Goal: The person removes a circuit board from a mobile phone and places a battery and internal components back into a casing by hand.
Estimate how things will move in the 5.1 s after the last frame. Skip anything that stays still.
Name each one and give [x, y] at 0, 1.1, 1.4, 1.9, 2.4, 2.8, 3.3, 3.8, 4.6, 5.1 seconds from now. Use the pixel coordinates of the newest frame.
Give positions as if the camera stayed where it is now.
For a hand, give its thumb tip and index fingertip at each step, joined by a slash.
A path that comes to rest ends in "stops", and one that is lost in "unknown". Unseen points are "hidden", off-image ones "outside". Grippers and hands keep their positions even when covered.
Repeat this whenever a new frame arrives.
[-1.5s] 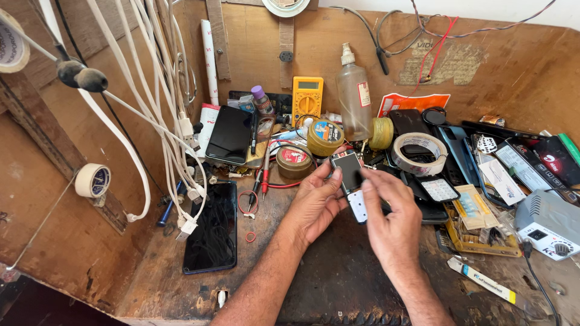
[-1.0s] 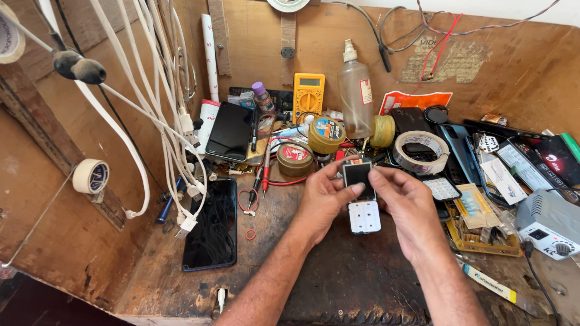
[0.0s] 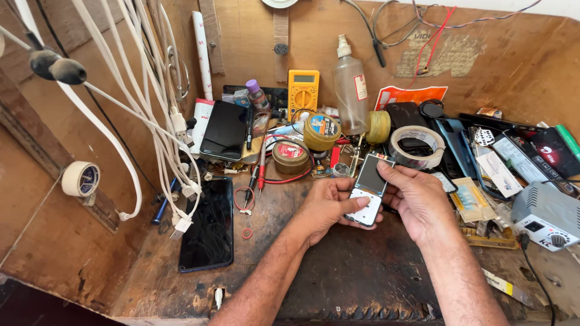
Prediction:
opened phone body with screen and white keypad circuit board: [368, 190] [374, 184] [373, 173] [358, 183] [360, 186] [362, 188] stops
left hand: [368, 201]/[375, 191] [364, 186]/[352, 159] [375, 198]/[373, 163] [343, 171]/[370, 175] [344, 172]/[372, 179] [346, 175]/[372, 178] [352, 179]/[371, 172] [348, 180]/[364, 168] [346, 179]/[362, 172] [349, 179]/[366, 172]
right hand: [386, 165]/[379, 167] [392, 166]/[386, 168] [389, 160]/[381, 167] [387, 165]/[380, 167] [387, 169]/[381, 169] [387, 171]/[383, 170] [384, 170]/[384, 161] [361, 185]/[378, 157] [366, 185]/[374, 160] [369, 181]/[374, 164]

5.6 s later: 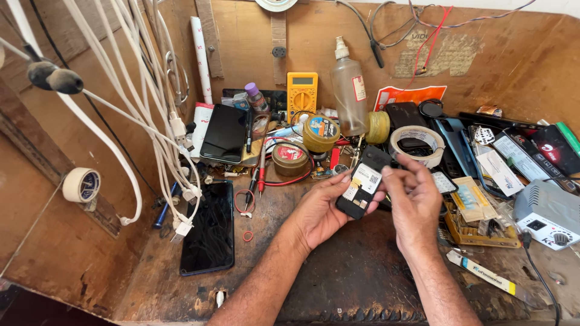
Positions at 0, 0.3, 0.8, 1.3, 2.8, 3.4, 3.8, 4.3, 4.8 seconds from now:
opened phone body with screen and white keypad circuit board: [363, 183] [347, 165] [323, 178] [322, 203] [335, 216] stops
black tweezers: hidden [367, 202] [357, 196] [355, 197] [365, 199] [364, 199] [363, 199] [365, 199] [354, 194]
left hand: [347, 177]/[366, 169] [336, 166]/[345, 153] [323, 183]/[320, 166] [324, 227]/[318, 200] [342, 253]/[303, 195] [340, 249]/[300, 193] [292, 224]/[295, 206] [308, 252]/[303, 252] [302, 214]/[305, 208]
right hand: [387, 172]/[395, 158] [400, 166]/[410, 159] [354, 204]/[362, 197] [352, 200]/[362, 197] [349, 199]/[351, 190] [343, 208]/[342, 191] [347, 199]/[348, 186] [350, 199]/[350, 187] [362, 203]/[366, 197]

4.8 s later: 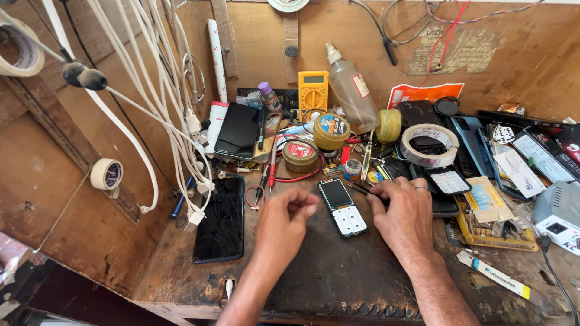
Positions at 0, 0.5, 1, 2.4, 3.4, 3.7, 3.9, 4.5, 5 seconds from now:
black tweezers: [364, 190] hidden hidden [359, 178] [185, 229] [191, 227] hidden hidden hidden
left hand: [312, 207]/[315, 202] [322, 184]/[326, 183] [315, 182]/[321, 181] [341, 196]/[341, 185] [182, 248]/[178, 242] [187, 237]/[181, 226] [179, 252]/[174, 234] [95, 223]/[96, 214] [87, 221]/[86, 210]
right hand: [372, 199]/[377, 193] [375, 191]/[379, 188] [361, 193]/[356, 187] [363, 185]/[365, 175] [364, 175]/[374, 168] [363, 177]/[372, 170] stops

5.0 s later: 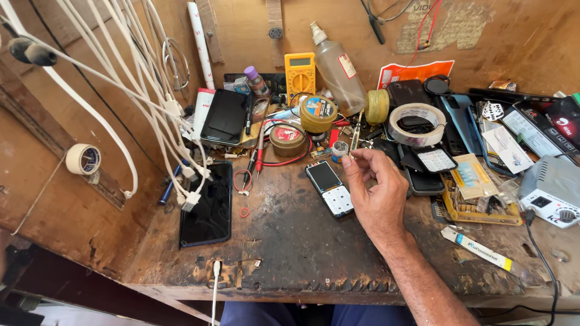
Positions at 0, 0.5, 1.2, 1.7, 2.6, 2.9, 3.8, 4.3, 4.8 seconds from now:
long thin metal file: hidden [204, 204] hidden hidden [153, 228] stops
left hand: [65, 212]/[63, 200] [74, 253]/[64, 240] [244, 223]/[220, 213] [157, 237]/[152, 229] [233, 197]/[210, 177] [267, 187]/[268, 170] [314, 156]/[318, 144] [316, 158]/[320, 146] [318, 161]/[322, 149]
right hand: [346, 158]/[353, 155] [338, 156]/[344, 149] [338, 162]/[345, 159] [337, 162]/[343, 160] [340, 163]/[346, 161] [358, 156]/[365, 153] [377, 163]/[381, 159] [425, 136]/[451, 124] [393, 142]/[443, 103]

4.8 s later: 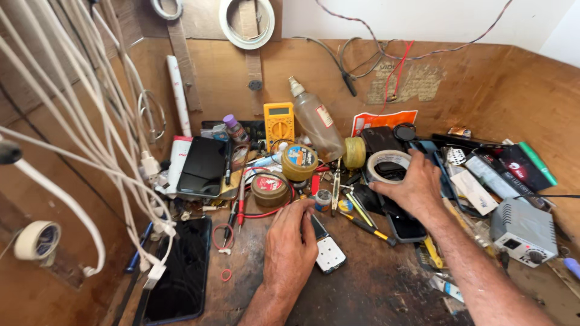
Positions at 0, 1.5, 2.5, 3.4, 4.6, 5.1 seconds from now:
black phone front casing with keypad: hidden hidden hidden [335, 206] [305, 232] [297, 229]
large white tape roll: [391, 168] [429, 172] [440, 170] [431, 177] stops
left hand: [305, 216]/[308, 204] [294, 210]/[295, 197] [304, 210]/[307, 199] [302, 198]/[310, 183] [273, 197]/[297, 182] [265, 197]/[289, 179]
right hand: [373, 188]/[414, 151] [383, 201]/[410, 181] [397, 202]/[423, 195] [332, 228]/[364, 194] [322, 236]/[318, 225] [338, 228]/[338, 223]

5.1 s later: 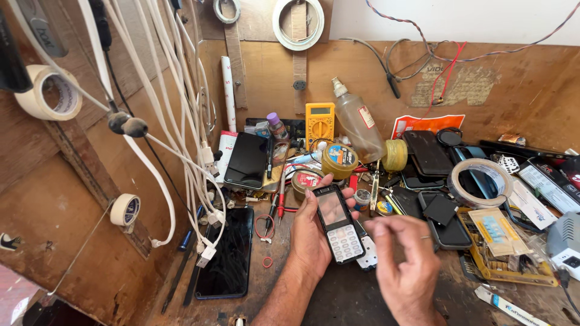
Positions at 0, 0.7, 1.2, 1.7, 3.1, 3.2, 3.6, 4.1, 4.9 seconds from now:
black phone front casing with keypad: [337, 223] [337, 222] [352, 214] [373, 219] [370, 236] [371, 235] [371, 235] [380, 229] [398, 228]
left hand: [306, 190]/[330, 175] [305, 191]/[330, 177] [361, 215]/[355, 195] [376, 232]/[363, 203] [375, 253]/[365, 226] [374, 252]/[364, 224] [374, 253]/[361, 221] [374, 246]/[357, 223] [350, 227]/[316, 213]
right hand: [380, 226]/[380, 220] [361, 237]/[367, 223] [377, 227]/[386, 215] [389, 231]/[395, 220] [382, 242]/[385, 226] [383, 243]/[385, 228] [384, 243]/[380, 231] [392, 238]/[389, 227] [410, 234]/[408, 226]

